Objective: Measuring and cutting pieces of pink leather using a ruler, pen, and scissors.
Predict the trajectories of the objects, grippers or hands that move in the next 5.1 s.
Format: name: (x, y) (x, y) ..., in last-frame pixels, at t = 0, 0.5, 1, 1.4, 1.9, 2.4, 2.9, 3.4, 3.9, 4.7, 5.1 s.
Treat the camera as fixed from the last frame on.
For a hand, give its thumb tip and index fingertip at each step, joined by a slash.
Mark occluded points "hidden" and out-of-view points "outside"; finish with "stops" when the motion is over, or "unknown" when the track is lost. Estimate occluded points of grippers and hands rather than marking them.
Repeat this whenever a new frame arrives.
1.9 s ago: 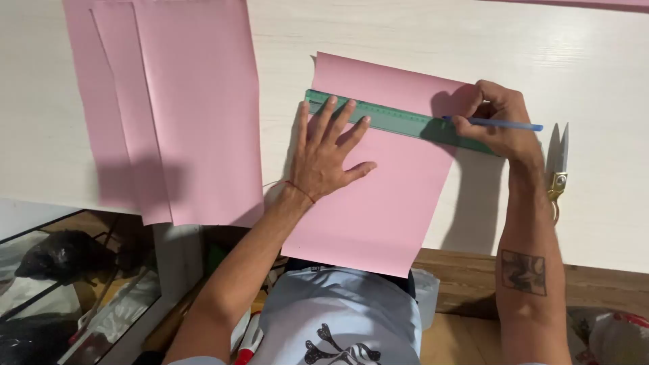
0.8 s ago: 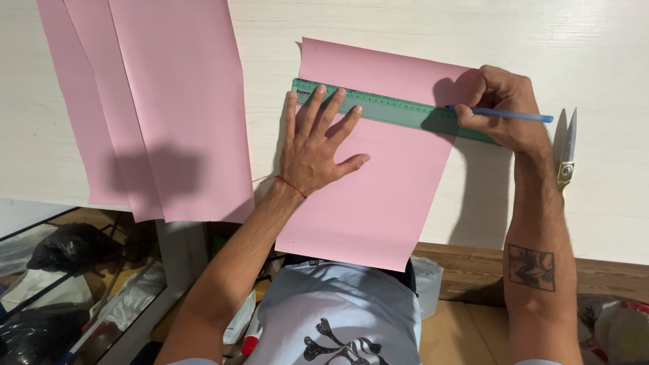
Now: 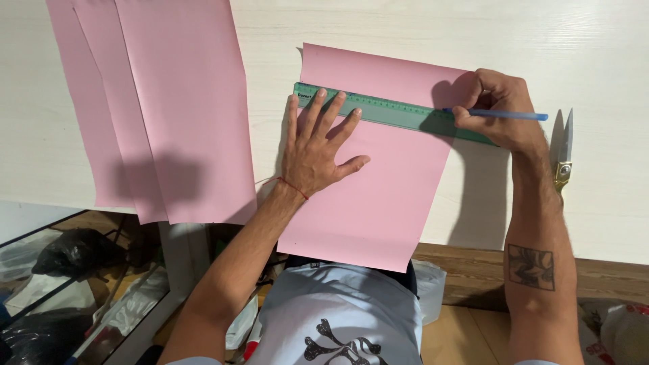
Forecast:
pink leather sheet: (368, 160) (368, 160) (369, 160) (377, 139) (374, 131) (384, 120) stops
green plastic ruler: (400, 116) (394, 116) (417, 105) (434, 88) (402, 198) (409, 200) (408, 198) (413, 193) (413, 195) (409, 191) (411, 185)
blue pen: (497, 114) (536, 128) (378, 160) (388, 137) (376, 248) (380, 251) (397, 239) (417, 226) (417, 230) (413, 226) (411, 220)
left hand: (369, 160)/(358, 113) (366, 160)/(355, 112) (356, 142)/(355, 90) (370, 99)/(370, 61) (357, 122)/(371, 58) (339, 131)/(371, 54) (354, 213)/(371, 195) (363, 213)/(369, 194) (365, 214)/(368, 197) (362, 207)/(365, 192) (360, 204)/(364, 188)
right hand: (453, 110)/(473, 109) (504, 101)/(508, 93) (392, 139)/(373, 104) (404, 121)/(383, 84) (388, 230)/(366, 202) (386, 232)/(372, 206) (397, 220)/(395, 189) (420, 208)/(408, 178) (416, 208)/(403, 181) (413, 205)/(401, 175) (421, 201)/(401, 169)

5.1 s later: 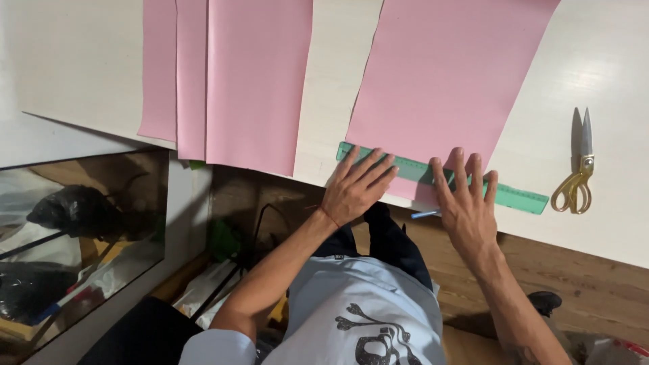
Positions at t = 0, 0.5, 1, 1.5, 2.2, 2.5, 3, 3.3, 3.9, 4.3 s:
green plastic ruler: (442, 177) (437, 178) (448, 179) (442, 175) (438, 176) (438, 175) (437, 187) (418, 210) (431, 130) (454, 117)
blue pen: (434, 213) (435, 216) (535, 181) (526, 185) (521, 189) (521, 188) (484, 191) (476, 202) (463, 205) (463, 204)
left hand: (385, 187)/(394, 172) (385, 187)/(394, 173) (394, 183)/(404, 171) (394, 184)/(404, 169) (393, 185)/(404, 170) (392, 184)/(404, 169) (385, 196)/(395, 177) (356, 214)/(371, 203) (456, 69)/(451, 73) (435, 154)/(478, 98)
right hand: (447, 196)/(437, 160) (445, 197)/(436, 163) (503, 164)/(501, 165) (482, 178)/(504, 179) (480, 182)/(500, 182) (481, 178)/(502, 181) (490, 172)/(477, 148) (498, 184)/(473, 154) (485, 187)/(463, 157) (483, 186)/(464, 155)

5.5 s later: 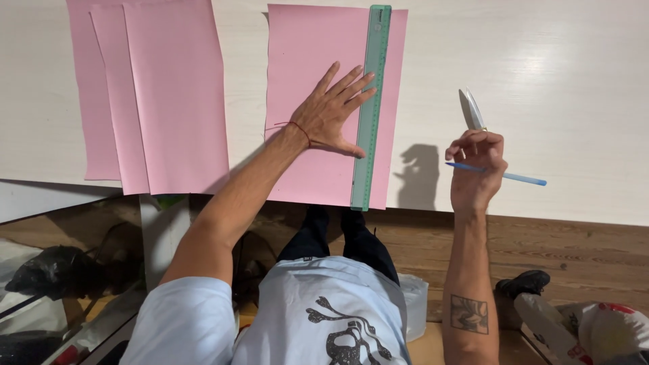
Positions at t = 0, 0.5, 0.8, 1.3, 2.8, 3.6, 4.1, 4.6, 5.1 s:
pink leather sheet: (332, 107) (332, 107) (332, 107) (332, 107) (307, 144) (329, 163) (349, 145) (349, 145) (327, 133)
green plastic ruler: (370, 107) (368, 117) (360, 120) (335, 106) (265, 140) (220, 133) stops
blue pen: (497, 173) (438, 146) (417, 73) (404, 38) (361, 252) (517, 166) (538, 147) stops
gold-handled scissors: (479, 130) (479, 130) (479, 130) (479, 130) (479, 130) (479, 130) (481, 159) (458, 235) (391, 264)
left hand: (360, 163)/(371, 88) (360, 165)/(372, 91) (359, 167)/(372, 94) (358, 169)/(371, 97) (302, 153)/(306, 85) (353, 189)/(356, 142) (339, 154)/(324, 111) (353, 185)/(348, 167) (369, 207)/(370, 202)
right hand: (493, 149)/(474, 147) (421, 127)/(427, 123) (403, 60)/(413, 61) (400, 25)/(408, 29) (385, 224)/(380, 201) (517, 167)/(533, 154) (475, 175)/(483, 165) (445, 225)/(435, 219) (406, 252)/(397, 268)

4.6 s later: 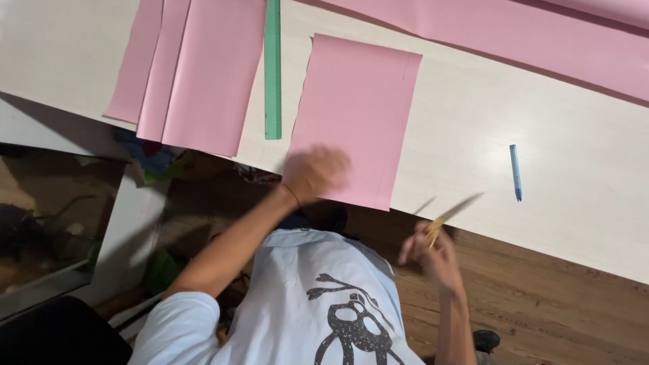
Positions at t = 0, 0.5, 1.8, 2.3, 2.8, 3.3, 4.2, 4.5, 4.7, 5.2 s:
pink leather sheet: (351, 124) (339, 114) (337, 108) (335, 108) (337, 104) stops
gold-handled scissors: (438, 223) (375, 242) (366, 224) (366, 222) (367, 218) (367, 216) (371, 210) stops
left hand: (346, 181)/(344, 164) (357, 203)/(359, 198) (360, 200)/(362, 196) (360, 198)/(360, 195) (361, 201)/(361, 198) (361, 200)/(361, 197) (361, 206)/(362, 201) (360, 206)/(362, 201) (360, 205)/(361, 201) (361, 207)/(359, 205)
right hand: (424, 232)/(415, 227) (383, 250)/(371, 268) (359, 238)/(354, 248) (356, 237)/(355, 251) (361, 232)/(355, 246) (356, 231)/(355, 244) (365, 222)/(359, 238) (361, 224)/(360, 239) (366, 220)/(358, 236) (368, 219)/(353, 228)

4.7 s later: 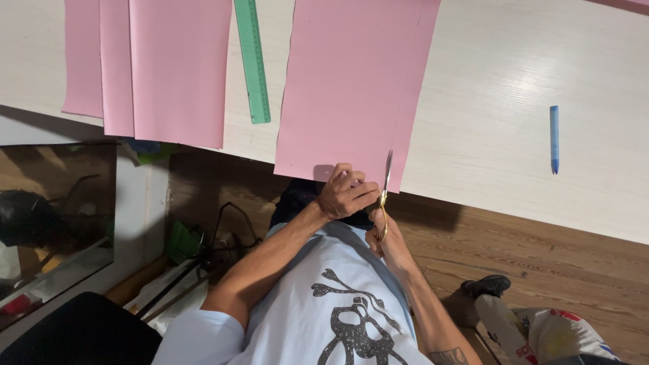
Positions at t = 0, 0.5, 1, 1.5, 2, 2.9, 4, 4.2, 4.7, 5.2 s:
gold-handled scissors: (384, 196) (386, 194) (387, 191) (388, 189) (388, 193) (385, 180) (387, 167) (387, 163) (390, 156) (394, 147)
left hand: (374, 195)/(375, 191) (376, 197)/(373, 196) (377, 198)/(374, 196) (378, 202)/(375, 195) (378, 207)/(378, 190) (369, 200)/(375, 189) (371, 199)/(375, 189) (370, 198)/(378, 189) (368, 201)/(367, 190) (364, 205)/(358, 206)
right hand: (380, 210)/(371, 225) (382, 209)/(366, 217) (378, 208)/(368, 214) (380, 207)/(365, 211) (395, 201)/(382, 224) (381, 194)/(367, 207) (384, 179)/(370, 199) (385, 176)/(371, 195) (391, 169)/(380, 191) (392, 159)/(383, 182)

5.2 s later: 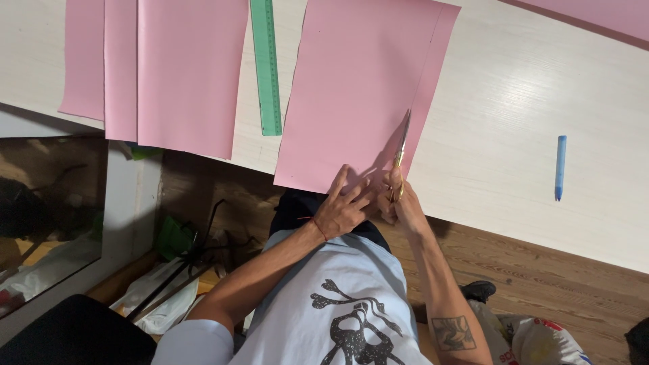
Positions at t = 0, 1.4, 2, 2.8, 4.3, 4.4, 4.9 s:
pink leather sheet: (360, 97) (356, 102) (357, 104) (353, 123) (346, 125) stops
gold-handled scissors: (400, 156) (405, 134) (409, 121) (408, 127) (401, 128) (402, 126) (404, 114)
left hand: (366, 211)/(360, 212) (367, 214)/(374, 207) (367, 217)/(374, 209) (371, 229)/(375, 211) (395, 177)/(381, 127) (395, 176)/(380, 127) (400, 183)/(381, 127)
right hand: (398, 169)/(387, 190) (405, 146)/(392, 171) (410, 131)/(401, 158) (411, 137)/(391, 157) (398, 140)/(382, 162) (399, 139)/(385, 162) (403, 125)/(378, 150)

